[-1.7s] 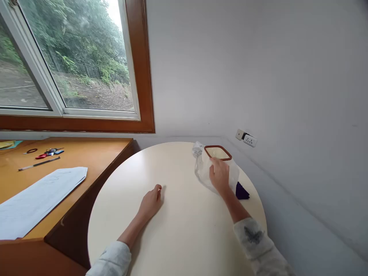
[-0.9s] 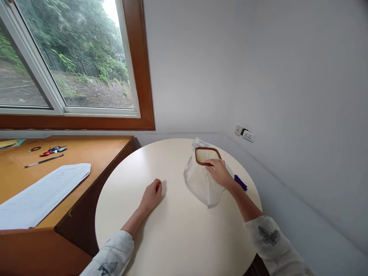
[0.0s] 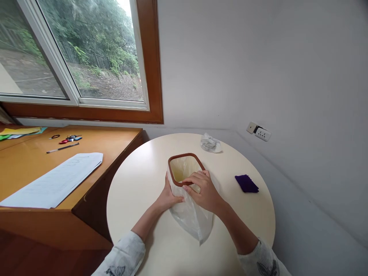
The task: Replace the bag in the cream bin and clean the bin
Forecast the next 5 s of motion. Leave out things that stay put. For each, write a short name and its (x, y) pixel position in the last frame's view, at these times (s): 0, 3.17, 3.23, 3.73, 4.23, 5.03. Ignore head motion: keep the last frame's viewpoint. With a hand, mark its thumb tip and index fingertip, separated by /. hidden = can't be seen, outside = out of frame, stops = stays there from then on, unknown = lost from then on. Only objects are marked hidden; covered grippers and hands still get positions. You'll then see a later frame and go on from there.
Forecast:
cream plastic bin: (186, 186) (184, 183) (184, 183) (186, 180) (188, 177) (188, 177)
brown square bin rim: (186, 169) (223, 175) (225, 176) (224, 176) (224, 177) (226, 181)
white plastic bin bag: (191, 207) (190, 197) (190, 197) (189, 193) stops
right hand: (185, 185)/(182, 185) (222, 181)/(221, 182) (222, 183)/(221, 184) (223, 189)/(219, 187) (224, 190)/(219, 186) (218, 192)/(214, 188)

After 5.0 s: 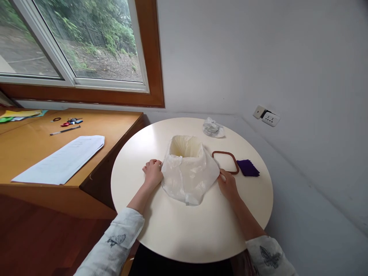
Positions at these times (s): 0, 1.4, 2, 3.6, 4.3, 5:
white plastic bin bag: (189, 173) (187, 162) (188, 162) (190, 145) (188, 139) (187, 149)
left hand: (162, 171)/(163, 166) (133, 153)/(135, 154) (130, 160)/(132, 154) (129, 141)/(130, 135) (127, 124)/(118, 131) (157, 142)/(160, 135)
right hand: (218, 174)/(214, 171) (244, 162)/(247, 151) (253, 167)/(265, 152) (257, 148)/(247, 146) (254, 132)/(260, 140) (226, 139)/(223, 139)

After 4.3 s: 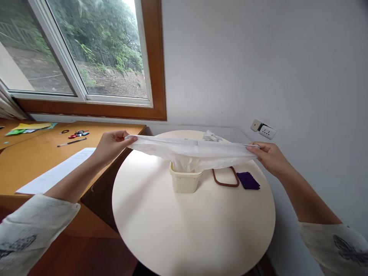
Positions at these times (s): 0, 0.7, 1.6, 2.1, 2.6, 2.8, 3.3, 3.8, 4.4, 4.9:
white plastic bin bag: (190, 153) (189, 162) (195, 143) (201, 133) (211, 130) (213, 129) (210, 134) (197, 138) (182, 143) (179, 154)
left hand: (136, 139)/(128, 145) (162, 155)/(165, 149) (197, 148)/(204, 146) (206, 167)/(198, 130) (195, 150)/(197, 152) (187, 146)/(190, 147) (171, 148)/(175, 146) (156, 166)/(161, 149) (170, 155)/(178, 141) (157, 161)/(167, 152)
right hand: (248, 146)/(255, 154) (224, 153)/(221, 152) (187, 161)/(192, 136) (198, 135)/(198, 132) (216, 123)/(216, 122) (228, 118)/(225, 117) (238, 122)/(229, 125) unknown

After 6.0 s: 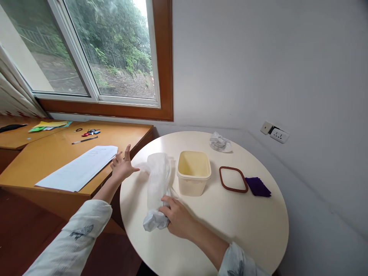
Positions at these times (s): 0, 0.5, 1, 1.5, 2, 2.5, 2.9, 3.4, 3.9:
cream plastic bin: (194, 173) (194, 173) (194, 173) (194, 173) (194, 173) (194, 173) (194, 173) (195, 169) (202, 169)
white plastic bin bag: (158, 189) (158, 188) (162, 178) (162, 170) (163, 159) (163, 153) (161, 156) stops
left hand: (140, 166)/(128, 147) (164, 177)/(158, 167) (162, 163)/(160, 157) (165, 154)/(164, 146) (170, 173)/(167, 164) (168, 164)/(166, 156) (170, 155)/(168, 149) (183, 182)/(183, 156) (199, 185)/(188, 158)
right hand: (168, 219)/(159, 213) (167, 217)/(157, 207) (200, 210)/(188, 202) (200, 210)/(190, 204) (201, 210)/(190, 204) (201, 209)/(192, 204) (200, 208)/(192, 205) (211, 198)/(206, 194) (209, 198)/(211, 180)

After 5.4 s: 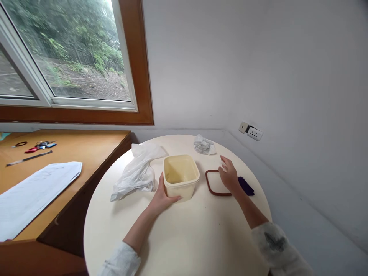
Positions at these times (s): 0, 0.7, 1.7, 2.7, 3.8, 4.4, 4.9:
crumpled white plastic bag: (204, 145) (200, 144) (202, 144) (203, 145) hidden (194, 149) (219, 180)
left hand: (181, 196)/(167, 169) (180, 195)/(166, 169) (180, 195)/(166, 170) (179, 195)/(164, 169) (179, 195)/(163, 169) (178, 192)/(163, 169) (174, 193)/(159, 173)
right hand: (221, 168)/(220, 156) (204, 147)/(203, 141) (200, 152)/(202, 148) (199, 152)/(201, 149) (185, 162)/(182, 157) (198, 149)/(199, 149) (222, 167)/(225, 167)

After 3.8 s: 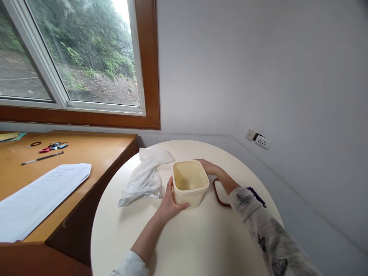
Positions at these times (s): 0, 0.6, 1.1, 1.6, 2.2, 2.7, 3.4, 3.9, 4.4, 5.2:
cream plastic bin: (190, 182) (190, 183) (194, 189) (211, 201) stops
crumpled white plastic bag: hidden (203, 156) (235, 193) (214, 244) (214, 250) (214, 255) (207, 253) (195, 231) (200, 239) (200, 250)
left hand: (188, 203)/(173, 175) (187, 200)/(172, 175) (184, 201)/(169, 180) (201, 220)/(201, 214) (206, 229)/(201, 226) (207, 224)/(204, 215) (200, 221)/(203, 221) (192, 204)/(194, 199) (192, 216)/(196, 212) (189, 218)/(187, 219)
right hand: (194, 169)/(190, 163) (208, 156)/(209, 156) (235, 177)/(237, 176) (213, 221)/(212, 219) (217, 225)/(210, 220) (216, 221)/(208, 215) (209, 227)/(205, 224) (201, 207)/(196, 204) (204, 215)/(200, 215) (205, 222)/(199, 218)

